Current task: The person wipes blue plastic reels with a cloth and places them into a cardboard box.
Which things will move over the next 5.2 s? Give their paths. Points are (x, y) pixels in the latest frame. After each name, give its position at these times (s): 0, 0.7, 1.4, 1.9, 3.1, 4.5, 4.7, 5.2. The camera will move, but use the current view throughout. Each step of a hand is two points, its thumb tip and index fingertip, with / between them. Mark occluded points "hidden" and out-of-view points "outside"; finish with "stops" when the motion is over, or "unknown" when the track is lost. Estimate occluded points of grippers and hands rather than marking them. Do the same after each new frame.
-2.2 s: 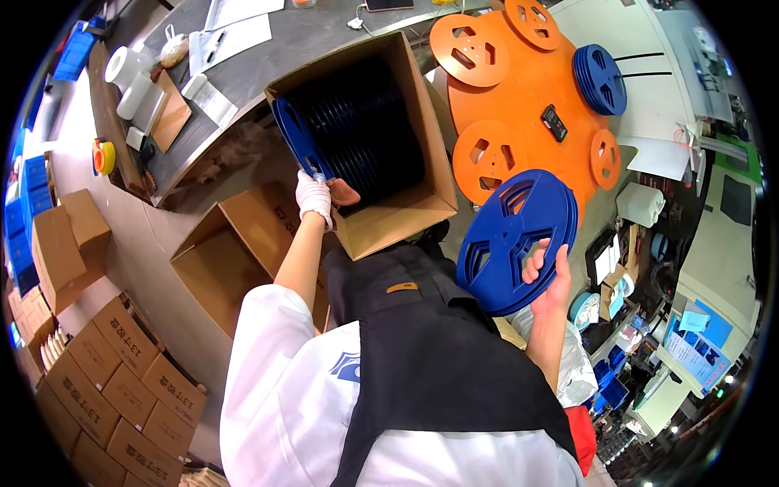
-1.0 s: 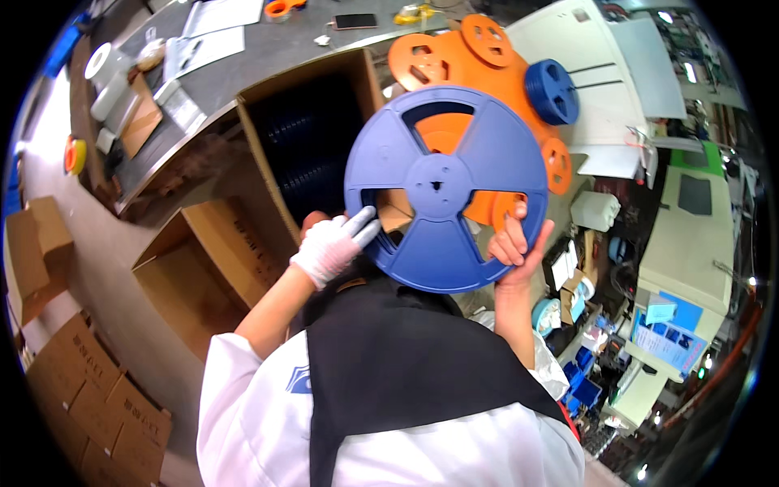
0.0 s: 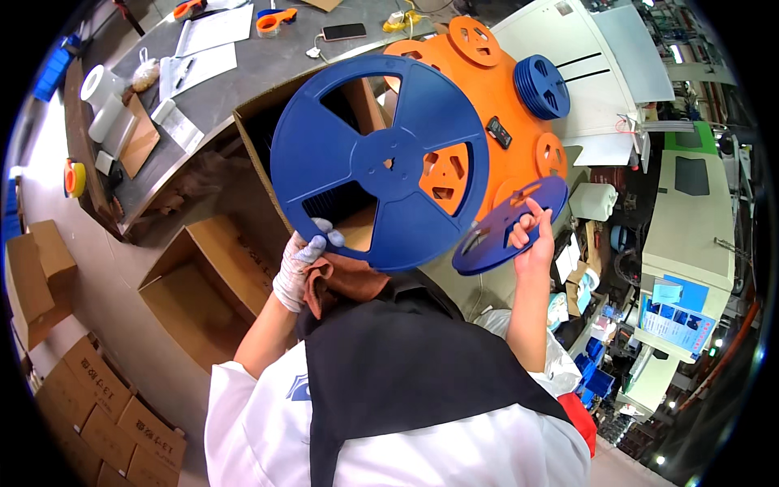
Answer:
blue plastic reel: (387, 163) (332, 171) (269, 178) (267, 166) hidden hidden hidden hidden
blue plastic reel: (509, 225) (477, 220) (463, 242) (466, 253) (427, 179) (376, 179) (347, 179) (266, 175)
brown cloth: (341, 280) (300, 286) (311, 233) (306, 216) hidden (320, 281) (312, 280) (311, 233)
left hand: (321, 240)/(325, 227) (293, 245)/(295, 234) (283, 214)/(276, 209) (284, 196)/(277, 192) (332, 234)/(353, 213) (310, 241)/(321, 240) (306, 235)/(311, 235) (288, 210)/(283, 206)
right hand: (552, 210)/(530, 200) (525, 208)/(497, 213) (505, 235)/(482, 241) (506, 252)/(484, 254) (536, 203)/(512, 218) (537, 218)/(521, 211) (520, 218)/(505, 214) (508, 233)/(497, 230)

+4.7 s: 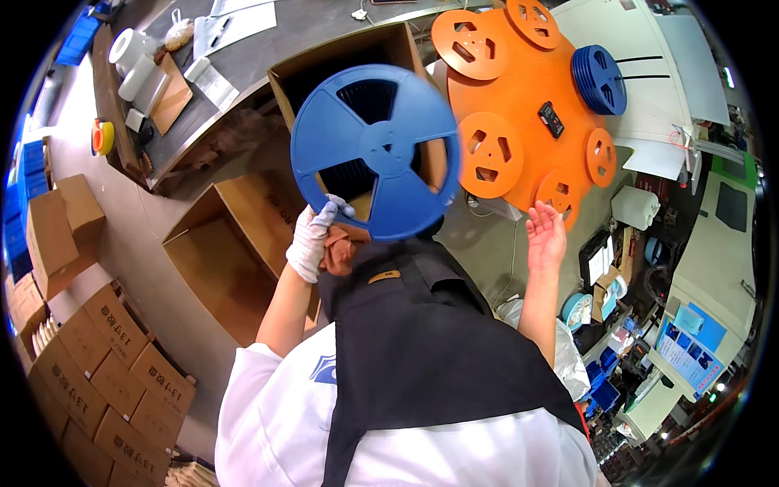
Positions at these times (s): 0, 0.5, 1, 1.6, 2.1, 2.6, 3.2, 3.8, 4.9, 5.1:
blue plastic reel: (385, 149) (300, 136) (295, 131) hidden hidden hidden hidden hidden hidden hidden
brown cloth: (337, 251) (343, 199) (326, 191) (349, 232) (506, 136) (520, 119) stops
open cardboard box of reels: (357, 122) (357, 122) (357, 122) (357, 122) (361, 131) (355, 134) (367, 186) (359, 182) stops
left hand: (335, 204)/(341, 204) (321, 173)/(316, 169) (310, 165)/(305, 161) (339, 205)/(332, 200) (357, 220)/(346, 212) (318, 201)/(311, 212) (323, 261)/(324, 266) (330, 282)/(322, 274) (330, 286)/(323, 281) (331, 285)/(323, 281)
right hand: (562, 214)/(547, 207) (546, 227)/(536, 223) (541, 250)/(532, 245) (489, 204)/(485, 198) (513, 147)/(521, 145) (428, 149)/(437, 150) (449, 225)/(453, 213) (421, 210)/(422, 199) (424, 208)/(424, 205) (422, 205)/(418, 198)

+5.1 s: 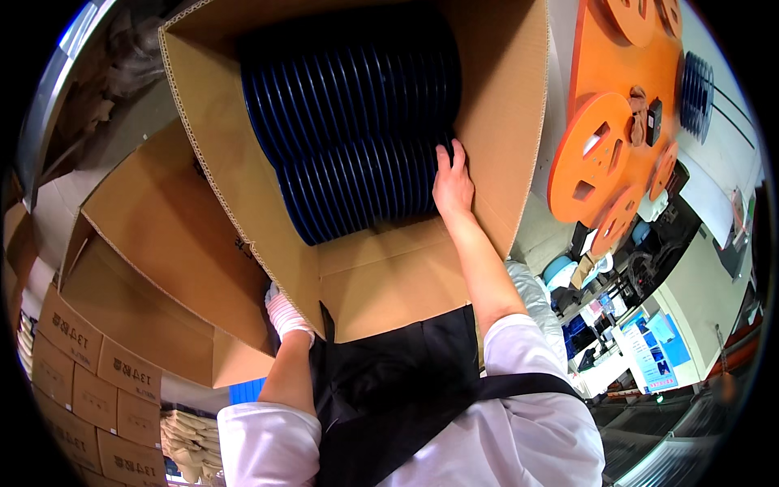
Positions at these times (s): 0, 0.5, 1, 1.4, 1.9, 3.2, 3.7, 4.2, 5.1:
right hand: (445, 170)/(440, 159) (429, 173)/(427, 165) (416, 179)/(416, 175) (406, 183)/(405, 179) (395, 186)/(390, 183) (367, 191)/(358, 191) (356, 196)/(352, 193) (342, 204)/(340, 200) (320, 213)/(304, 203)

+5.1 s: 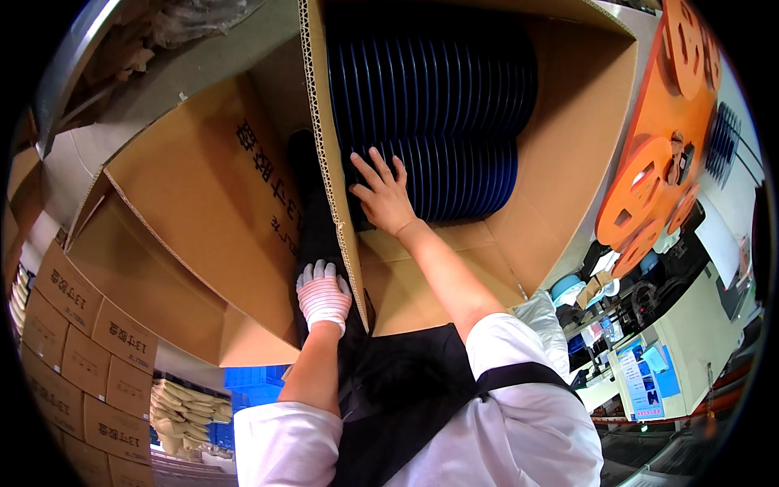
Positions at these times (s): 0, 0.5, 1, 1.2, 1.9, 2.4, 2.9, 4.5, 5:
right hand: (368, 201)/(354, 188) (366, 211)/(390, 176) (477, 166)/(499, 144) (491, 148)/(508, 129) (502, 127)/(508, 119) (495, 121)/(500, 110) (486, 119)/(487, 110) (429, 115)/(429, 111) (411, 115)/(411, 111)

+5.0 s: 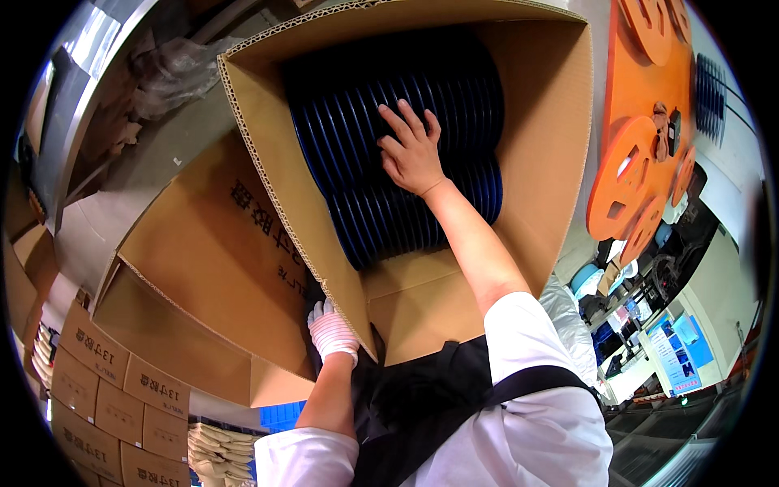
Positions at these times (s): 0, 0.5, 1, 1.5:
right hand: (386, 152)/(384, 149) (370, 157)/(367, 156) (352, 161)/(351, 162) (337, 164)/(331, 164)

